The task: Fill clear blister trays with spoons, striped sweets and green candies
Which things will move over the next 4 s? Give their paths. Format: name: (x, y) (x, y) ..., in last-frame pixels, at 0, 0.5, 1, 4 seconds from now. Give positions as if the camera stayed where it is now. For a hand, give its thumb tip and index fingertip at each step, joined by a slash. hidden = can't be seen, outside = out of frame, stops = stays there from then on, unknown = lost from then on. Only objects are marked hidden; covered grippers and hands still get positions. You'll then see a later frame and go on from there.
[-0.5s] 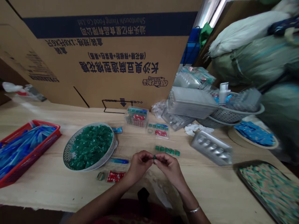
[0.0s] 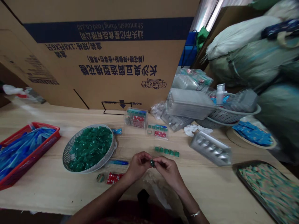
small green candy: (152, 163) (153, 163) (155, 165) (155, 174)
left hand: (155, 164)/(152, 161) (155, 163)/(152, 163) (150, 170)/(149, 167) (100, 132)/(100, 133)
right hand: (153, 162)/(151, 162) (155, 166)/(155, 163) (156, 169)/(157, 167) (159, 174)/(156, 172)

